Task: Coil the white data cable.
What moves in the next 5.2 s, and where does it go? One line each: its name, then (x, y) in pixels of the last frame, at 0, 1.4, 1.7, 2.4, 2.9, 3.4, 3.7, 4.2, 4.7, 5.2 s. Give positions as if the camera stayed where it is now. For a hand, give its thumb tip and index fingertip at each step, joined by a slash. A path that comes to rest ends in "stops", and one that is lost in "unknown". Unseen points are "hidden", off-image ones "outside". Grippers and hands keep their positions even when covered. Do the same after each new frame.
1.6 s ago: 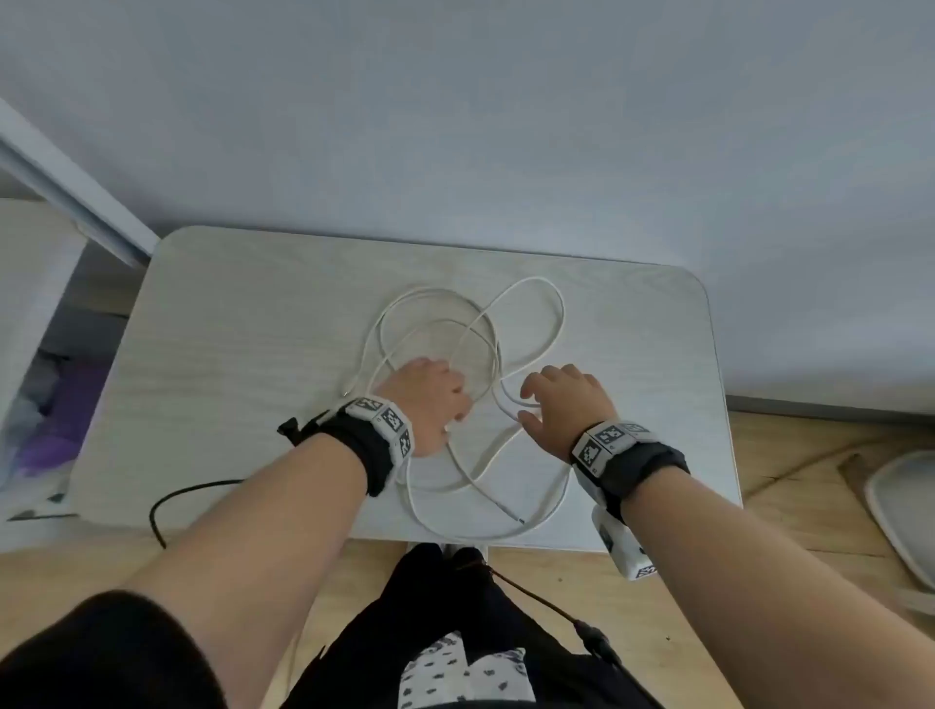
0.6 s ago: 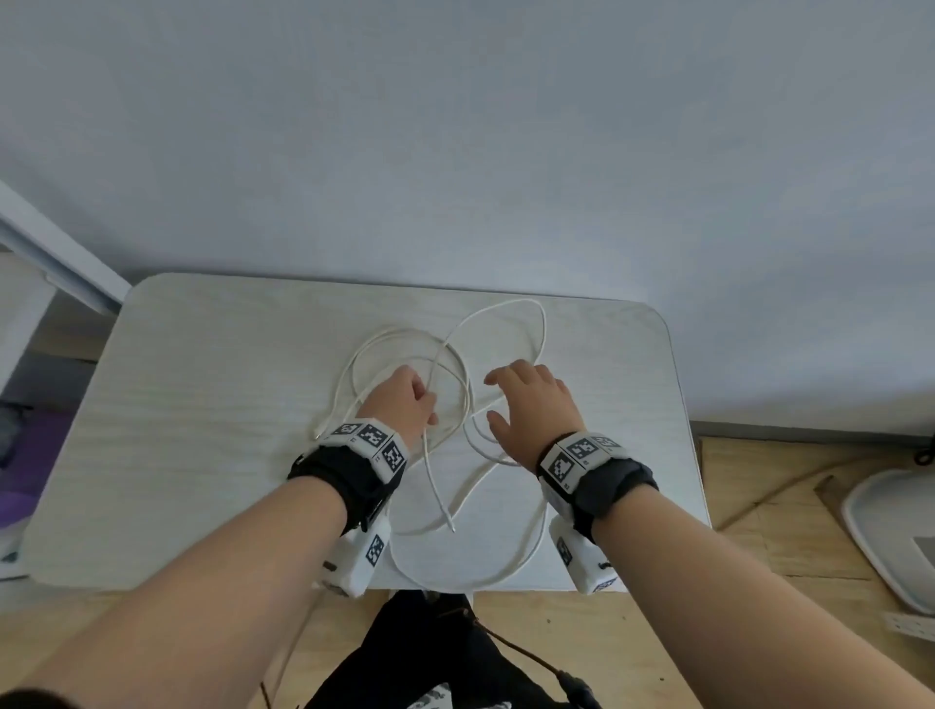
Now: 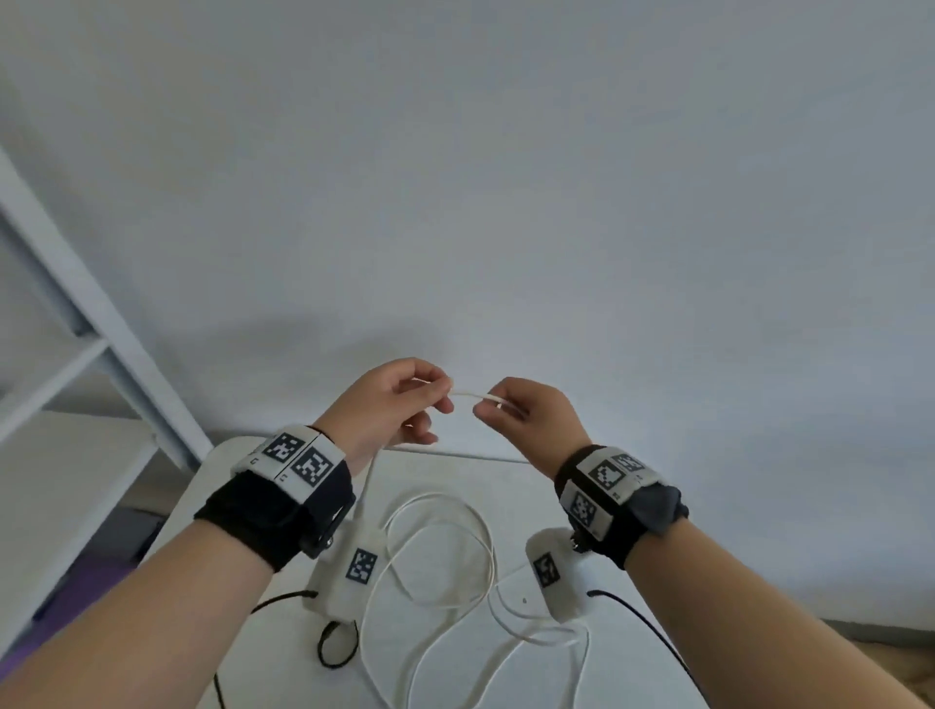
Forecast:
white data cable: (460, 519) (459, 352) (423, 386) (432, 359) (415, 287) (376, 268) (368, 340) (381, 374) (413, 394) (377, 303)
left hand: (449, 379)/(451, 386) (311, 213)/(338, 187) (374, 266)/(407, 248) (415, 311)/(451, 335) (316, 205)/(321, 227) (303, 211)/(319, 219) (363, 254)/(385, 278) (406, 322)/(419, 353) (408, 337)/(418, 379) (291, 237)/(295, 254)
right hand: (475, 406)/(487, 420) (514, 376)/(518, 388) (473, 371)/(466, 377) (465, 276)/(471, 275) (519, 339)/(519, 367) (507, 387)/(498, 405) (444, 415)/(450, 439) (424, 346)/(446, 381) (462, 329)/(513, 341) (530, 368)/(535, 379)

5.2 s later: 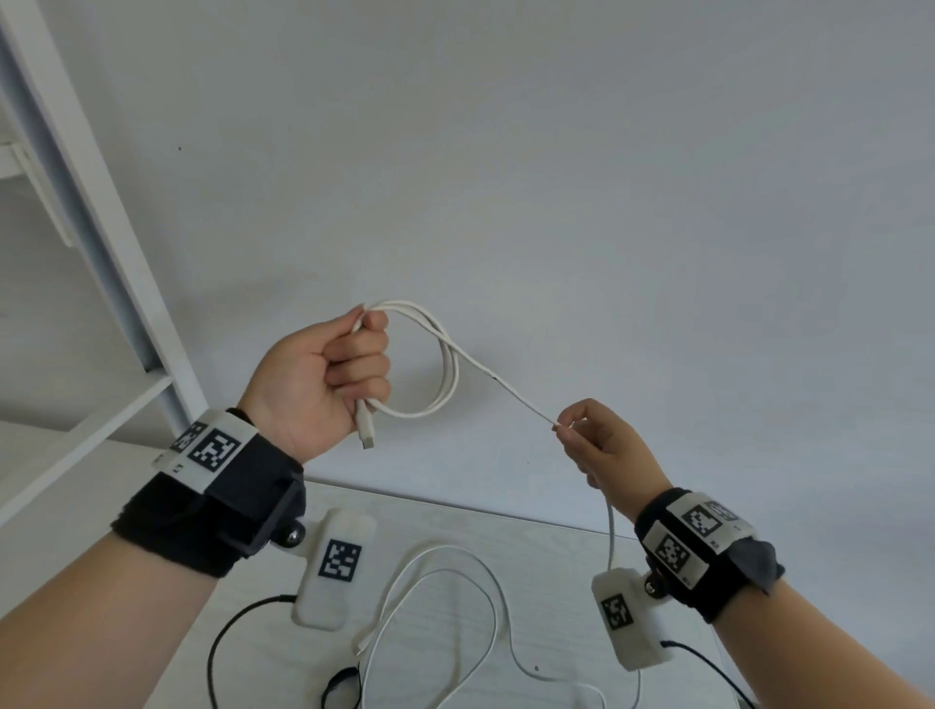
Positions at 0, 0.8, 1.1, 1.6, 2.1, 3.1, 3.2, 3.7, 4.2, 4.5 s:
white data cable: (431, 365) (437, 418) (439, 444) (470, 446) (428, 351) (422, 420) (432, 435) (472, 454) (443, 371) (423, 351)
left hand: (368, 309)/(374, 324) (449, 365)/(459, 393) (478, 390)/(477, 429) (476, 382)/(466, 425) (381, 283)/(405, 304) (447, 368)/(452, 396) (461, 384)/(462, 415) (471, 387)/(481, 443) (395, 296)/(410, 336) (385, 296)/(400, 315)
right hand: (555, 430)/(560, 440) (460, 455)/(455, 465) (469, 409)/(468, 415) (487, 388)/(537, 385) (540, 412)/(528, 435) (476, 440)/(468, 455) (478, 422)/(475, 441) (492, 399)/(527, 400) (528, 418)/(534, 452) (546, 427)/(530, 432)

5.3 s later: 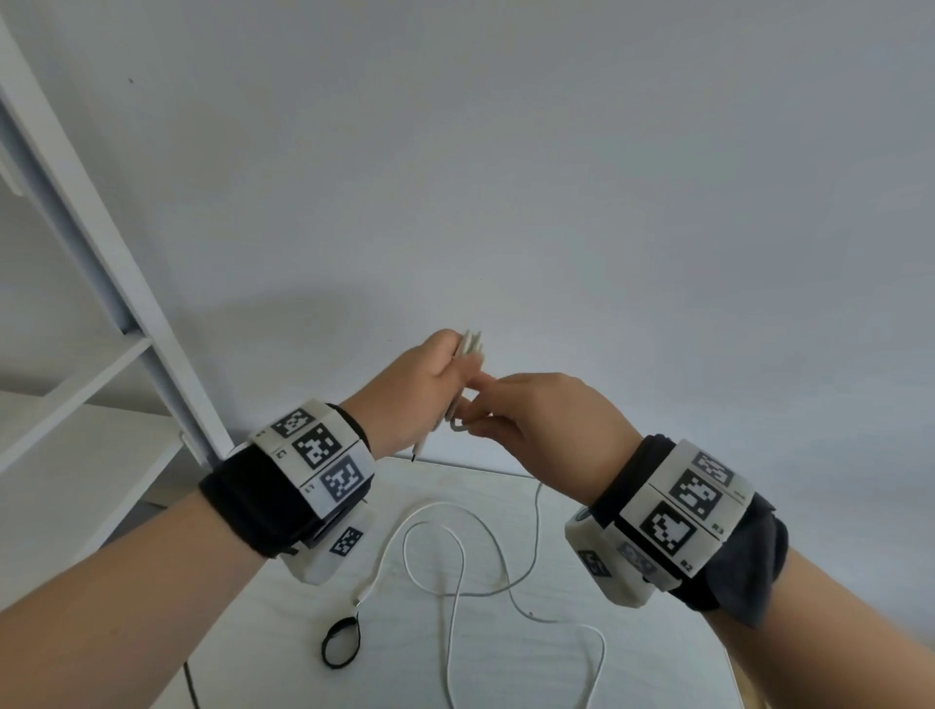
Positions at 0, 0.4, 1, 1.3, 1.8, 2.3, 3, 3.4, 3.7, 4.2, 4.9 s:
white data cable: (462, 395) (476, 444) (453, 410) (384, 291) (429, 327) (417, 373) (385, 350) (409, 414) (433, 458) (450, 457) (419, 383)
left hand: (477, 349)/(476, 377) (500, 377)/(484, 416) (439, 328)/(447, 369) (330, 224)/(349, 241) (370, 235)/(395, 277) (384, 269)/(364, 318) (394, 301)/(408, 309) (438, 375)/(451, 370) (478, 417)/(495, 420) (481, 401)/(503, 424) (401, 310)/(439, 329)
right hand: (467, 417)/(460, 414) (471, 408)/(505, 359) (535, 374)/(554, 406) (593, 405)/(580, 420) (556, 414)/(547, 431) (586, 414)/(575, 432) (473, 516)/(482, 538) (470, 455)/(478, 480) (479, 402)/(478, 426) (489, 379)/(509, 405) (474, 471)/(472, 472)

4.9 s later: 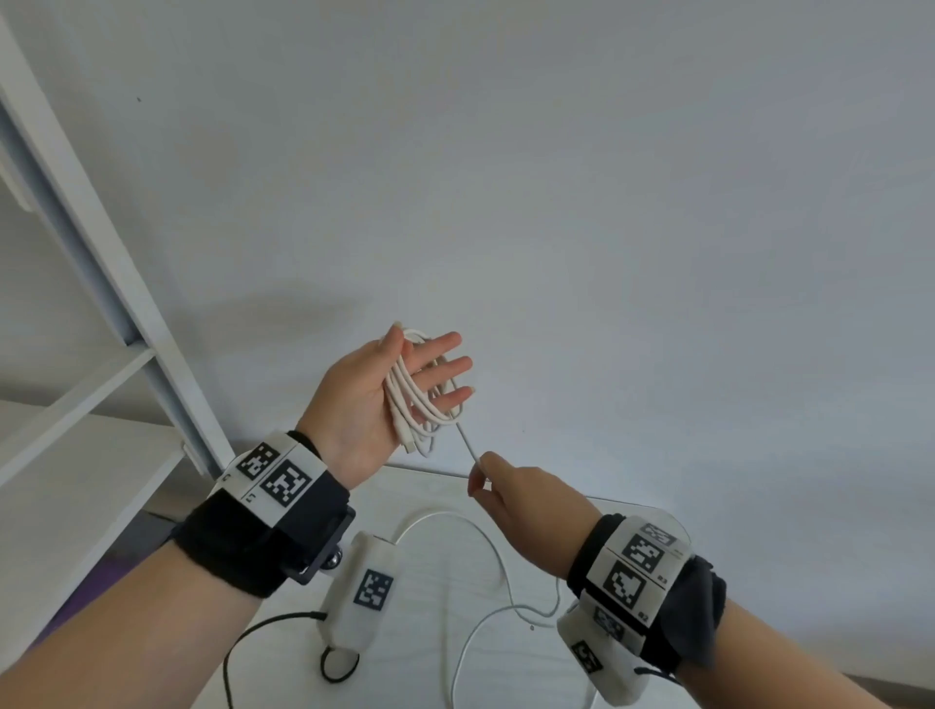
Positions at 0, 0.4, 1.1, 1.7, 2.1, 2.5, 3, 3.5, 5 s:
white data cable: (419, 395) (373, 381) (459, 453) (472, 471) (425, 387) (359, 328) (391, 369) (436, 426) (370, 362)
left hand: (400, 323)/(438, 342) (380, 331)/(390, 329) (489, 430)/(489, 446) (482, 413)/(486, 460) (381, 316)/(396, 345) (305, 264)/(313, 291) (373, 313)/(371, 355) (455, 392)/(454, 416) (311, 294)/(329, 329)
right hand: (474, 483)/(471, 484) (489, 500)/(471, 507) (480, 408)/(480, 423) (487, 397)/(501, 416) (525, 406)/(515, 437) (523, 449)/(515, 477) (479, 464)/(462, 463) (457, 457)/(427, 464) (494, 462)/(476, 467)

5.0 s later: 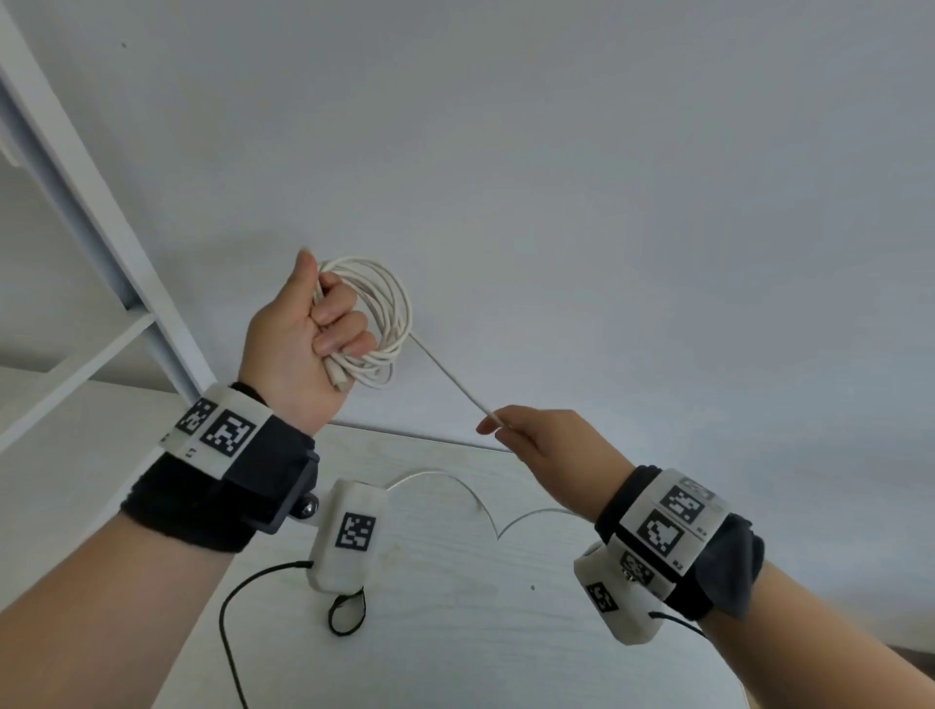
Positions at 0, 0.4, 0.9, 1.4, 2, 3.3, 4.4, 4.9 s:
white data cable: (371, 322) (401, 346) (450, 388) (478, 459) (458, 387) (444, 386) (478, 455) (468, 473)
left hand: (309, 249)/(328, 285) (389, 291)/(403, 333) (479, 376)/(463, 408) (494, 401)/(474, 454) (413, 304)/(415, 356) (458, 351)/(454, 349) (496, 419)/(496, 443) (462, 383)/(468, 421)
right hand: (496, 424)/(478, 429) (440, 464)/(442, 467) (465, 415)/(468, 414) (487, 375)/(533, 365) (497, 355)/(485, 382) (457, 436)/(439, 434) (478, 410)/(514, 397) (473, 393)/(500, 392)

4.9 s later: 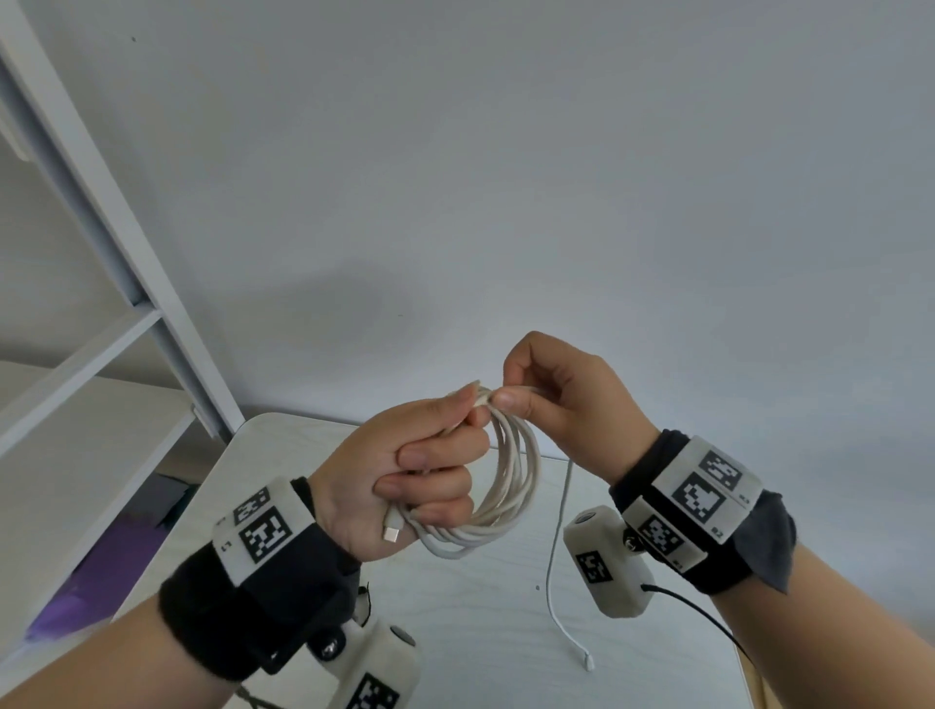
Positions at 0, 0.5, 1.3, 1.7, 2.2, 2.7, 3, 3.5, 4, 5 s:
white data cable: (484, 475) (463, 439) (396, 369) (438, 404) (473, 464) (500, 494) (480, 437) (443, 394) (442, 406) (492, 480)
left hand: (481, 385)/(485, 423) (442, 341)/(452, 395) (402, 299)/(412, 320) (480, 375)/(480, 390) (511, 400)/(508, 467) (520, 417)/(499, 475) (457, 343)/(458, 405) (409, 313)/(427, 359) (444, 341)/(447, 383) (494, 368)/(496, 474)
right hand: (488, 394)/(515, 394) (505, 383)/(521, 415) (481, 489)/(457, 501) (448, 492)/(443, 494) (454, 448)/(504, 417) (494, 411)/(537, 397) (517, 380)/(527, 410) (487, 484)/(462, 462) (457, 516)/(438, 500) (478, 439)/(495, 429)

